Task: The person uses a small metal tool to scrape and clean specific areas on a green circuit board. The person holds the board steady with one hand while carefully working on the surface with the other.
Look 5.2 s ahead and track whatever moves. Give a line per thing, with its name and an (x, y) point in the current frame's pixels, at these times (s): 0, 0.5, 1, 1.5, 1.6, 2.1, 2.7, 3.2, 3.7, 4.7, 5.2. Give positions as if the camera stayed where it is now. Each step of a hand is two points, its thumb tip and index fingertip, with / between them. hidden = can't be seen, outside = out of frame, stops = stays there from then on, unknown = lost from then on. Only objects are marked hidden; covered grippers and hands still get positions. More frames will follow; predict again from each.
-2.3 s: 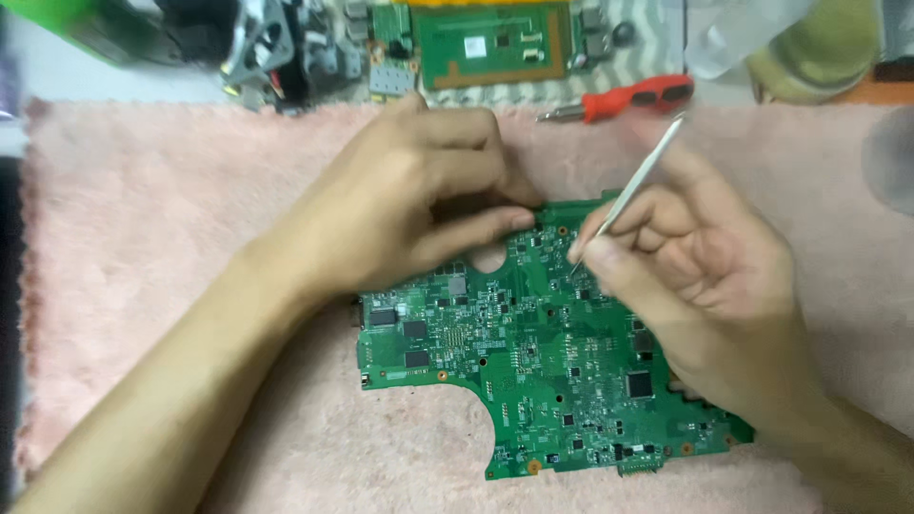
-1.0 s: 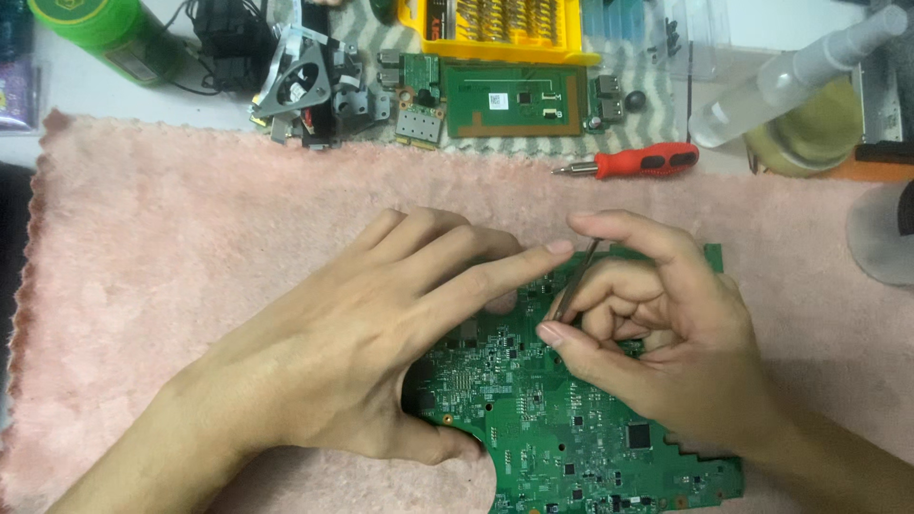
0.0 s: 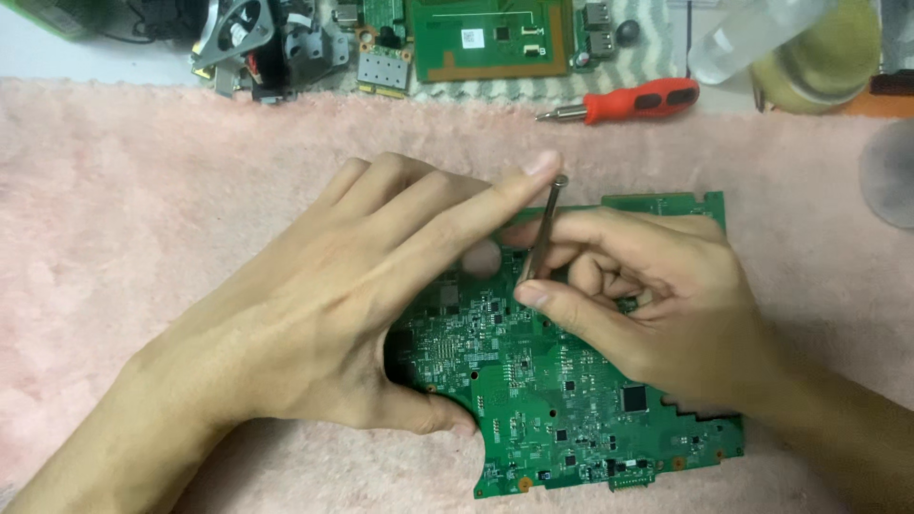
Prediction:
left hand: (484, 443)/(533, 172) (468, 428)/(542, 181) (485, 428)/(540, 192) (486, 423)/(545, 184) (482, 426)/(542, 183) (485, 424)/(547, 185) (490, 427)/(543, 184) (496, 422)/(543, 188) (484, 432)/(544, 188) (487, 437)/(544, 199) (490, 443)/(539, 192)
right hand: (520, 294)/(519, 251) (521, 297)/(518, 258) (520, 296)/(519, 270) (522, 292)/(520, 264) (524, 291)/(520, 267) (523, 296)/(520, 264) (520, 297)/(514, 264) (518, 296)/(513, 267) (519, 294)/(518, 259) (520, 301)/(513, 268) (523, 297)/(521, 270)

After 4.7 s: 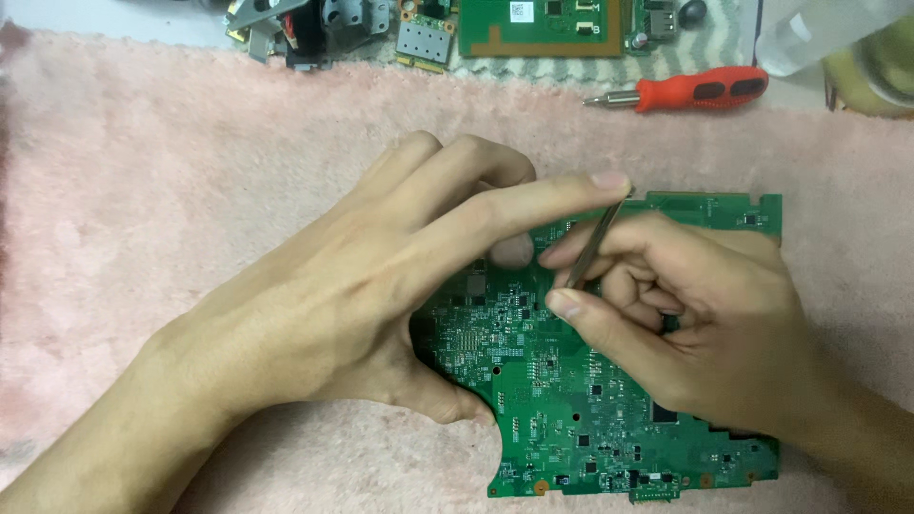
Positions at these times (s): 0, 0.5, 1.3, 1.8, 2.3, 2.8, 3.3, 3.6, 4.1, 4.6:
small silver precision screwdriver: (590, 250) (595, 241) (680, 323) (664, 340) (662, 340) (665, 336) (666, 332) stops
left hand: (508, 438)/(595, 190) (512, 445)/(592, 182) (482, 458)/(538, 277) (483, 454)/(502, 271) (490, 443)/(505, 261) (496, 430)/(511, 253) (504, 425)/(508, 250) (500, 426)/(512, 252) (506, 419)/(514, 250) (507, 424)/(517, 250)
right hand: (552, 298)/(548, 262) (556, 294)/(556, 265) (590, 326)/(639, 339) (576, 324)/(634, 357) (567, 316)/(642, 354) (573, 326)/(648, 355) (565, 317)/(655, 349) (566, 316)/(655, 347) (572, 318)/(644, 357) (571, 315)/(645, 356)

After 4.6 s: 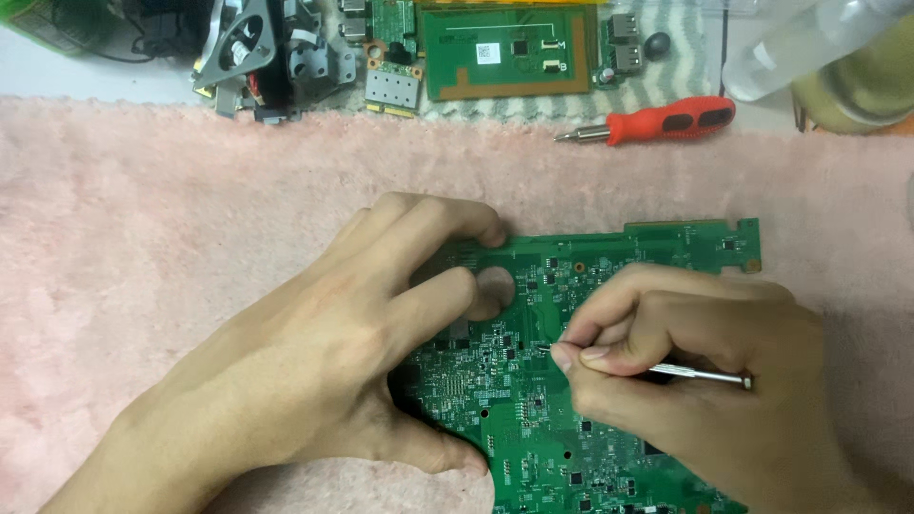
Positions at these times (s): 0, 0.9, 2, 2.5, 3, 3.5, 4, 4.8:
small silver precision screwdriver: (650, 367) (655, 348) (648, 371) (642, 373) (645, 372) (641, 373) stops
left hand: (494, 481)/(496, 297) (493, 484)/(495, 299) (483, 492)/(485, 312) (486, 476)/(485, 299) (488, 475)/(492, 297) (499, 458)/(491, 302) (499, 478)/(491, 308) (468, 501)/(476, 319)
right hand: (555, 355)/(630, 400) (569, 346)/(617, 367) (557, 359)/(644, 403) (546, 369)/(644, 406) (546, 362)/(631, 405) (544, 359)/(649, 396) (544, 360)/(645, 400) (544, 364)/(659, 395)

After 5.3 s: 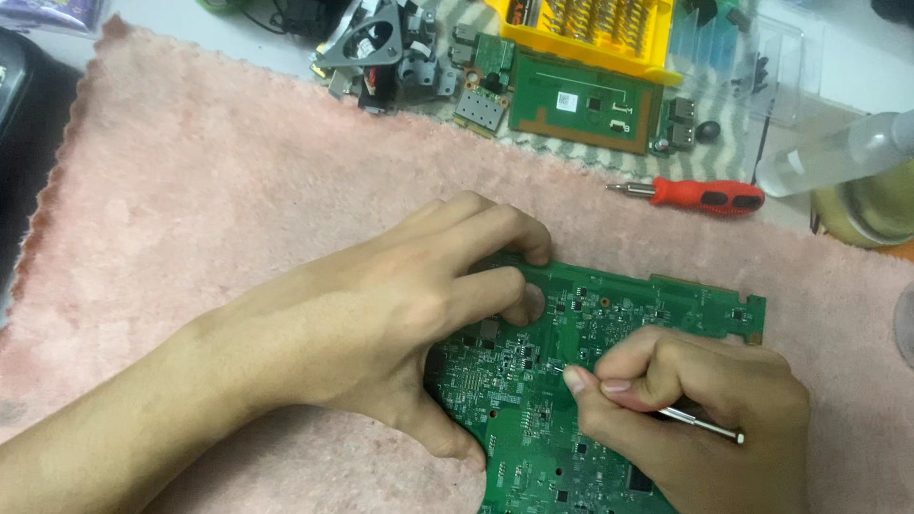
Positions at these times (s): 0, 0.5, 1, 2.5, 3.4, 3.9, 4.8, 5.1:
left hand: (474, 481)/(520, 317) (475, 478)/(531, 320) (472, 479)/(546, 363) (487, 484)/(558, 324) (494, 489)/(560, 313) (500, 482)/(567, 326) (487, 481)/(555, 374) (488, 487)/(562, 346)
right hand: (563, 375)/(670, 428) (564, 372)/(655, 428) (572, 377)/(662, 426) (562, 381)/(648, 429) (560, 381)/(641, 431) (563, 385)/(637, 434) (564, 379)/(664, 425) (572, 376)/(668, 427)

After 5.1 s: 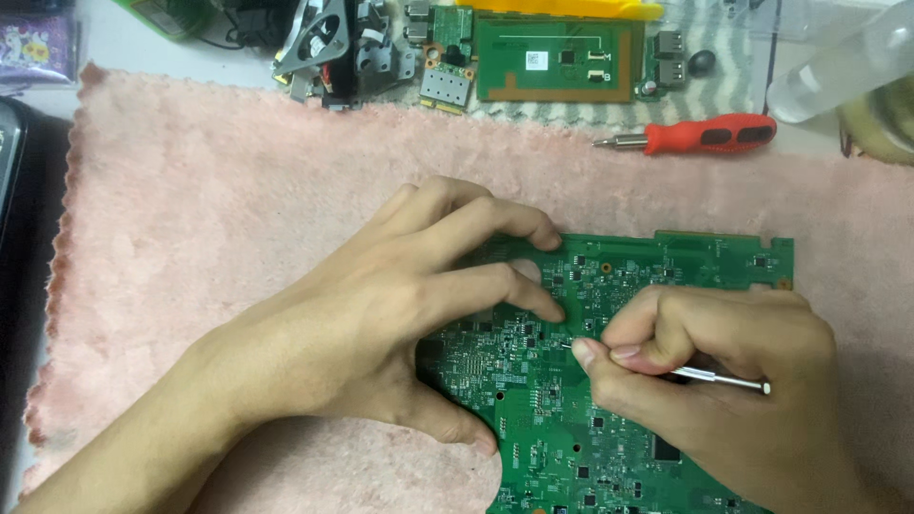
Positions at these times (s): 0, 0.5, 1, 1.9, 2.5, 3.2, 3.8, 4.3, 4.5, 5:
left hand: (495, 470)/(553, 320) (491, 469)/(550, 311) (483, 462)/(547, 338) (492, 462)/(545, 332) (485, 462)/(546, 346) (491, 473)/(554, 302) (488, 476)/(550, 281) (497, 469)/(555, 277) (505, 464)/(558, 280) (512, 454)/(558, 281)
right hand: (576, 350)/(680, 393) (570, 351)/(660, 400) (583, 365)/(678, 400) (585, 377)/(671, 407) (580, 366)/(675, 393) (574, 354)/(668, 392) (579, 359)/(681, 399) (563, 358)/(662, 396) (564, 356)/(657, 395) (580, 345)/(673, 384)

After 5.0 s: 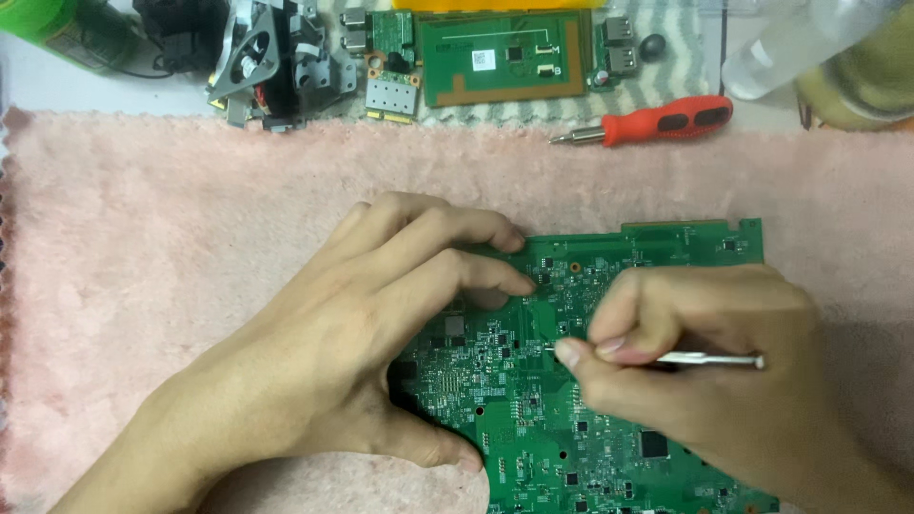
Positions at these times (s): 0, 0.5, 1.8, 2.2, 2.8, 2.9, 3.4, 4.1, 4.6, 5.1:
small silver precision screwdriver: (656, 357) (657, 295) (566, 255) (550, 261) (553, 252) (555, 247) (549, 256) (552, 252) (548, 262) (549, 265)
left hand: (489, 481)/(522, 293) (485, 495)/(526, 256) (477, 486)/(507, 197) (473, 476)/(503, 201) (479, 479)/(504, 212) (482, 488)/(520, 223) (481, 483)/(522, 242) stops
right hand: (556, 352)/(651, 385) (609, 317)/(570, 280) (545, 299)/(567, 153) (530, 306)/(540, 176) (530, 296)/(543, 164) (529, 291)/(547, 154) (527, 300)/(537, 165) (528, 305)/(544, 163) (528, 307)/(539, 171) (528, 308)/(541, 171)

